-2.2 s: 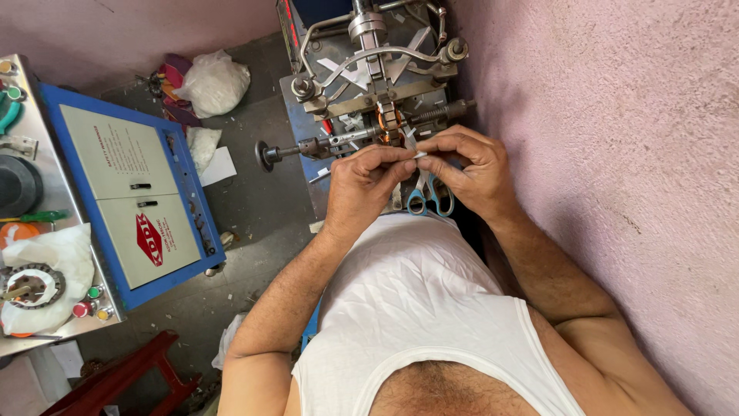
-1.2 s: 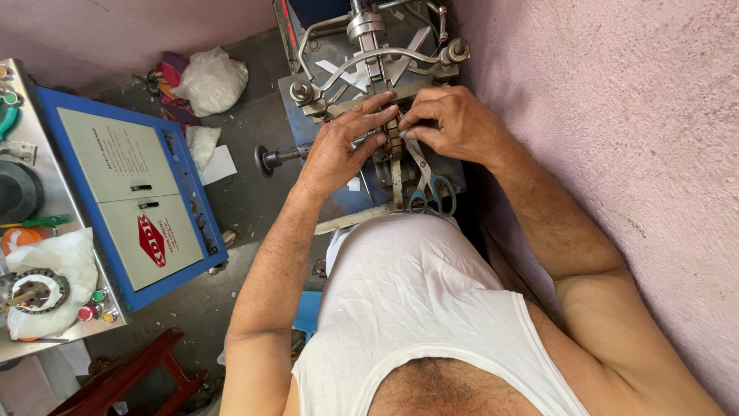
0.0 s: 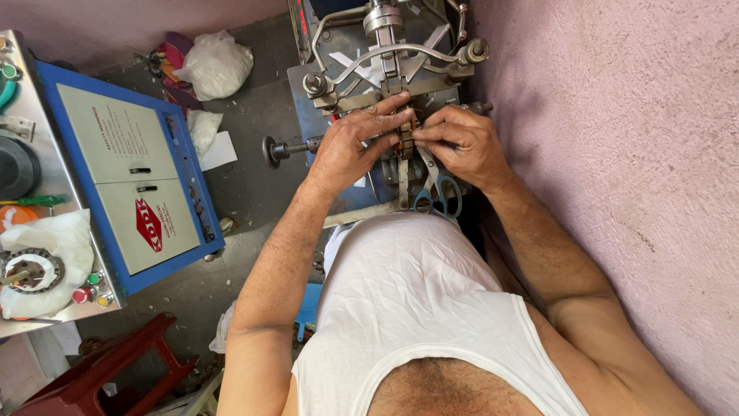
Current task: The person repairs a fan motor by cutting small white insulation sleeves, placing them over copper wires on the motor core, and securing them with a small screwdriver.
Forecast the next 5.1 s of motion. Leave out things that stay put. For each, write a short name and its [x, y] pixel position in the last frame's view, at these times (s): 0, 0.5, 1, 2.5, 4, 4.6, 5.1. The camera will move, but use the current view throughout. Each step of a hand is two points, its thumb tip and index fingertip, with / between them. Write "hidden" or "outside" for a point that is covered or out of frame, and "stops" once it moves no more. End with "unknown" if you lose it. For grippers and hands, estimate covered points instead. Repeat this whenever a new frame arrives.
small green-handled screwdriver: [372, 185] [372, 185] [372, 185] [372, 185] [420, 229] [443, 156] [440, 153]
left hand: [398, 144]/[412, 111] [397, 143]/[411, 114] [397, 145]/[411, 116] [387, 144]/[402, 84] [403, 148]/[411, 94] [407, 149]/[414, 97] [408, 149]/[414, 100]
right hand: [419, 143]/[416, 135] [416, 145]/[418, 136] [415, 143]/[416, 135] [374, 198]/[382, 194] [440, 207]/[439, 204] [441, 157]/[435, 143] [433, 154]/[427, 145]

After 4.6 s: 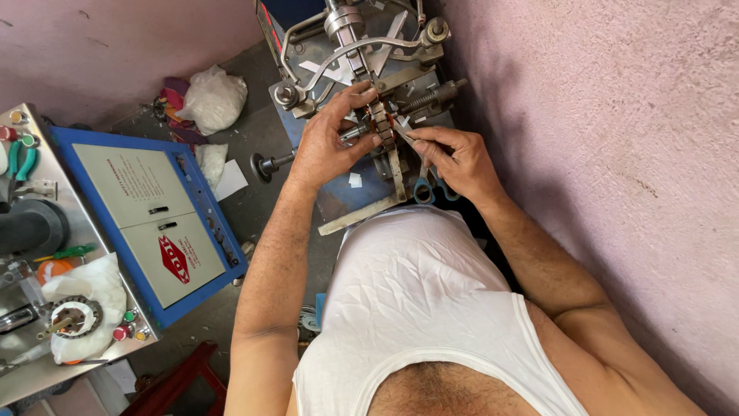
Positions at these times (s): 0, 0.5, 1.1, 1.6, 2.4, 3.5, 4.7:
small green-handled screwdriver: [416, 143] [413, 141] [406, 137] [400, 129] [400, 124] [411, 123] [436, 174]
left hand: [380, 144]/[375, 92] [382, 143]/[377, 94] [378, 143]/[376, 94] [380, 142]/[375, 88] [378, 138]/[376, 91] [381, 136]/[379, 99] [359, 151]/[386, 107]
right hand: [417, 145]/[409, 132] [408, 143]/[402, 136] [405, 137]/[404, 127] [402, 130]/[419, 121] [403, 132]/[420, 128] [398, 127]/[399, 118] [433, 182]/[427, 165]

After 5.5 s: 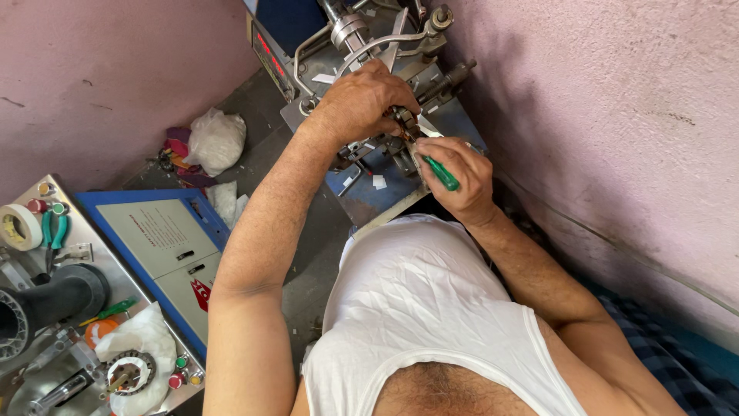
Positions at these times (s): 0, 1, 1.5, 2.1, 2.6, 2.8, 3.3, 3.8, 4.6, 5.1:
small green-handled screwdriver: [431, 163] [465, 140] [443, 135] [498, 105] [466, 110] [451, 108] [436, 96] [462, 92] [450, 99] [434, 154]
left hand: [393, 136]/[414, 110] [396, 132]/[415, 105] [395, 130]/[416, 103] [393, 150]/[404, 87] [396, 132]/[387, 75] [393, 128]/[385, 76] [394, 132]/[391, 81] [397, 128]/[392, 81] [399, 130]/[396, 83] [377, 139]/[366, 113]
right hand: [416, 156]/[418, 147] [443, 139]/[451, 129] [423, 134]/[430, 124] [472, 107]/[484, 99] [441, 117]/[458, 100] [425, 117]/[442, 98] [414, 111]/[427, 93] [433, 104]/[450, 86] [419, 111]/[433, 99] [425, 169]/[425, 150]

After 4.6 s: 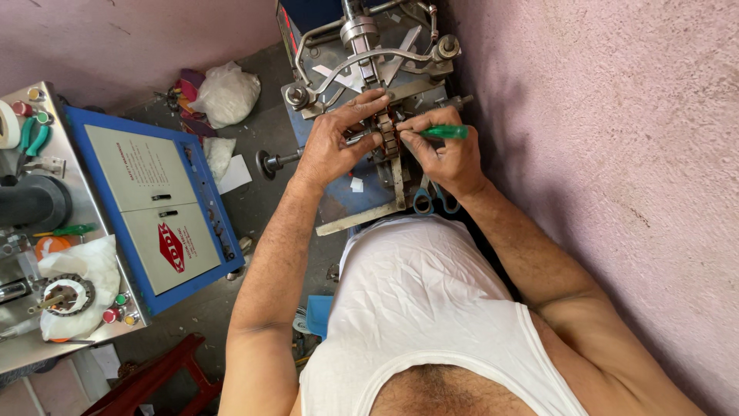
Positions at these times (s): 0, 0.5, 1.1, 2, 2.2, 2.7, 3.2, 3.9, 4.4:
blue-handled scissors: [425, 179] [425, 179] [425, 179] [430, 175] [438, 188] [375, 226] [289, 232] [304, 218] [447, 197]
small green-handled screwdriver: [430, 132] [400, 182] [355, 174] [362, 177] stops
small white insulation sleeve: [357, 185] [357, 185] [359, 186] [332, 207] [322, 208] [310, 185] [278, 186] [271, 184] [303, 185]
left hand: [380, 144]/[387, 98] [356, 148]/[349, 121] [359, 186]/[339, 199] [327, 207]/[325, 199] [317, 206]/[318, 199] [303, 191]/[301, 177] [271, 193]/[269, 178] [266, 190]/[263, 177] [301, 189]/[298, 171]
right hand: [403, 132]/[418, 124] [395, 189]/[399, 171] [368, 182]/[372, 165] [435, 203]/[452, 171] [443, 210]/[459, 175] [413, 268]/[401, 204] [332, 269]/[320, 197] [335, 262]/[327, 198] [442, 234]/[454, 186]

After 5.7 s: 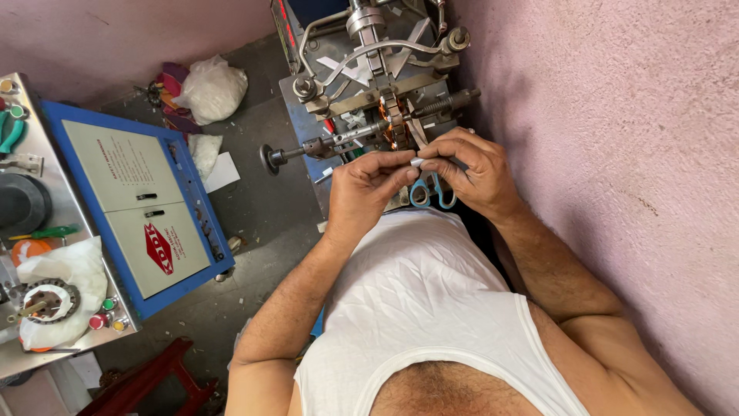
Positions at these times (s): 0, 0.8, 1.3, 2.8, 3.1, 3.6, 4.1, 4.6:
small white insulation sleeve: [417, 162] [405, 124] [402, 121] [399, 124] [400, 126] hidden hidden hidden
left hand: [414, 170]/[412, 153] [384, 133]/[382, 88] [385, 139]/[384, 96] [388, 142]/[386, 98] [388, 141]/[387, 97] [387, 143]/[386, 98] [386, 138]/[387, 99] [386, 136]/[385, 97]
right hand: [422, 167]/[426, 152] [411, 131]/[412, 120] [408, 128]/[409, 119] [401, 131]/[398, 120] [403, 132]/[402, 122] [401, 132]/[400, 122] [404, 128]/[403, 120] [399, 124]/[401, 121]

